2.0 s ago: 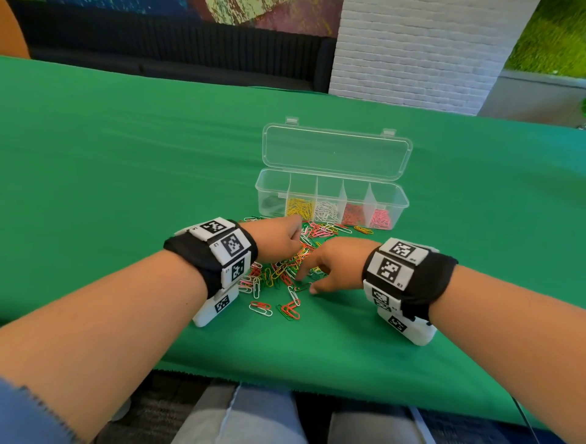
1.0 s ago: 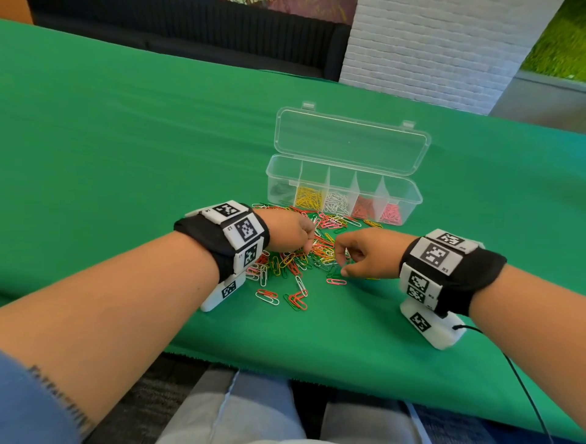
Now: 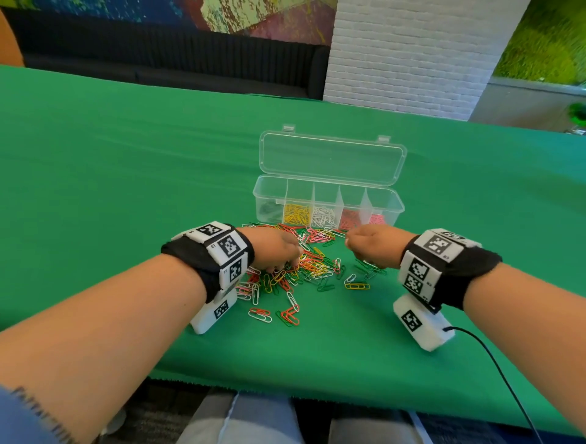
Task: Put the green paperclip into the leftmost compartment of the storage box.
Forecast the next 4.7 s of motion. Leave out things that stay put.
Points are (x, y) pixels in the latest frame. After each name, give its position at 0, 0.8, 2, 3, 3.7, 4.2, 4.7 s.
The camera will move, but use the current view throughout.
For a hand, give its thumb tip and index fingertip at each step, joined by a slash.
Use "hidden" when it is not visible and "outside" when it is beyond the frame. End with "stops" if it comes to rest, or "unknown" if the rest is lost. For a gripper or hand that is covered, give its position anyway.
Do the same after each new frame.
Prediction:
bunch of green paperclips: (365, 269) (365, 269) (371, 268) (369, 271) (367, 271) (365, 272) (379, 250)
left hand: (301, 249)/(296, 265) (376, 155)/(376, 187) (339, 293)/(319, 276) (335, 292)/(325, 275) (337, 286)/(334, 284) (330, 275)/(332, 274) (293, 247)/(311, 249)
right hand: (343, 237)/(354, 252) (414, 161)/(393, 188) (377, 280)/(371, 264) (369, 279)/(357, 255) (368, 276)/(361, 272) (371, 267)/(364, 266) (382, 246)/(374, 244)

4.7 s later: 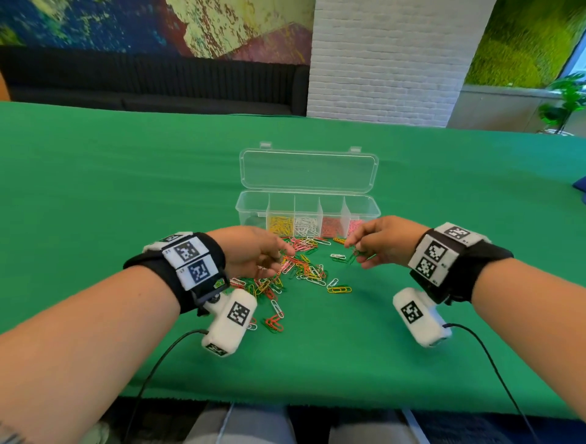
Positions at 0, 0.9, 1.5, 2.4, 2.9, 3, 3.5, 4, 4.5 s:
left hand: (274, 256)/(290, 257) (275, 327)/(273, 310) (281, 313)/(275, 306) (281, 318)/(283, 314) (272, 274)/(272, 270) (262, 267)/(261, 259) (245, 264)/(257, 279) (284, 289)/(286, 282) (283, 288)/(283, 279)
right hand: (358, 249)/(350, 247) (366, 253)/(351, 257) (342, 265)/(343, 264) (340, 261)/(350, 263) (344, 254)/(339, 254) (343, 254)/(333, 257) (351, 254)/(346, 267) (343, 290)/(345, 285) (338, 291)/(338, 285)

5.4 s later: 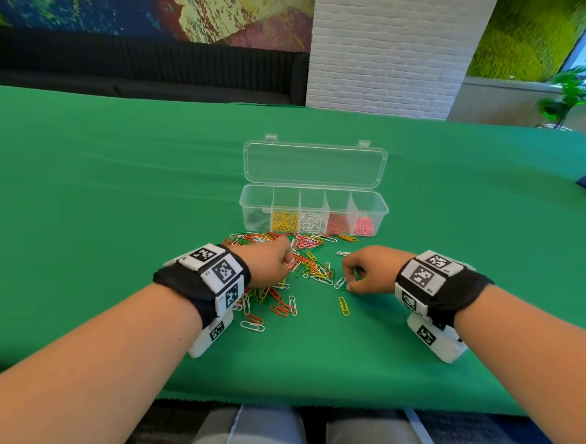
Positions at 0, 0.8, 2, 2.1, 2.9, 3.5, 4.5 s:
bunch of green paperclips: hidden hidden hidden hidden hidden (257, 261) (251, 188)
bunch of green paperclips: hidden hidden hidden hidden hidden (355, 250) (289, 182)
left hand: (282, 265)/(287, 264) (275, 260)/(289, 271) (251, 290)/(263, 285) (250, 292)/(264, 285) (252, 263)/(251, 263) (271, 251)/(273, 253) (236, 150)/(256, 171)
right hand: (347, 283)/(349, 281) (353, 269)/(361, 270) (332, 272)/(328, 266) (328, 275)/(329, 266) (337, 247)/(350, 260) (341, 241)/(342, 254) (297, 189)/(278, 182)

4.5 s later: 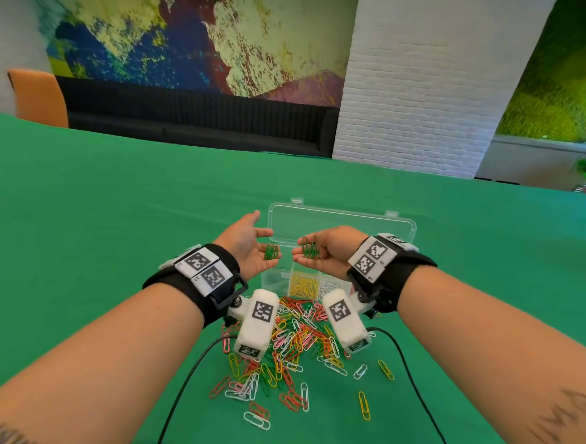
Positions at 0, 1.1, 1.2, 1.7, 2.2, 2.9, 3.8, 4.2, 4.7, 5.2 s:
yellow paperclip: (364, 406) (364, 406) (364, 406) (373, 411) (382, 417) hidden hidden hidden hidden hidden
yellow paperclip: (385, 369) (385, 369) (385, 369) hidden hidden hidden (375, 323) (386, 323) hidden hidden
left hand: (261, 214)/(278, 234) (329, 348)/(314, 350) (341, 372)/(321, 369) (379, 416)/(351, 389) (377, 413)/(372, 396) (302, 330)/(298, 335) (303, 327)/(289, 339) (306, 328)/(292, 337) (302, 334)/(292, 337) (298, 320)/(289, 329)
right hand: (318, 257)/(299, 248) (366, 323)/(359, 331) (382, 352)/(382, 359) (380, 365)/(388, 366) (397, 321)/(393, 332) (384, 332)/(377, 320) (374, 321)/(379, 325) (387, 315)/(381, 311) (332, 327)/(339, 329) (334, 336)/(342, 335)

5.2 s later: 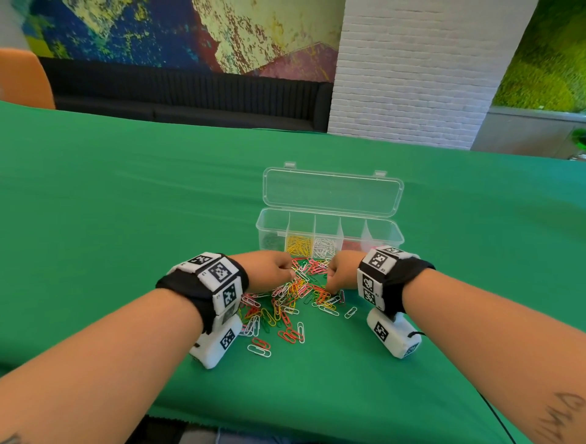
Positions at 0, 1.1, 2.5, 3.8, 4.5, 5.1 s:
left hand: (294, 272)/(285, 279) (286, 288)/(280, 292) (270, 283)/(279, 274) (271, 316)/(276, 316) (268, 283)/(273, 289) (280, 272)/(280, 285)
right hand: (328, 287)/(334, 284) (341, 291)/(334, 295) (330, 300)/(327, 298) (324, 305)/(322, 300) (333, 300)/(330, 300) (338, 304)/(337, 307)

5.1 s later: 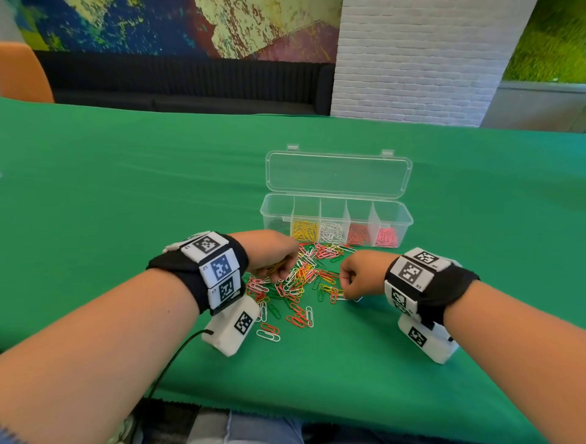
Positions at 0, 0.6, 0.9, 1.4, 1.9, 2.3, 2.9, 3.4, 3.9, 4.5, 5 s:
bunch of yellow paperclips: (273, 268) hidden hidden hidden hidden hidden (269, 263) hidden hidden hidden (252, 269)
left hand: (288, 257)/(288, 269) (328, 293)/(329, 286) (320, 294)/(322, 290) (324, 289)/(328, 291) (321, 297)/(315, 294) (312, 289)/(307, 293) (271, 261)/(297, 268) (264, 296)/(260, 293) (271, 287)/(266, 287) (253, 268)/(260, 266) (258, 263)/(281, 264)
right hand: (347, 287)/(346, 290) (348, 281)/(350, 283) (347, 270)/(351, 272) (347, 261)/(354, 264) (349, 260)/(351, 260) (351, 255)/(337, 254) (350, 259)/(349, 273) (332, 266)/(334, 274) (323, 264)/(325, 269) (323, 278)/(331, 271) (332, 274)/(332, 280)

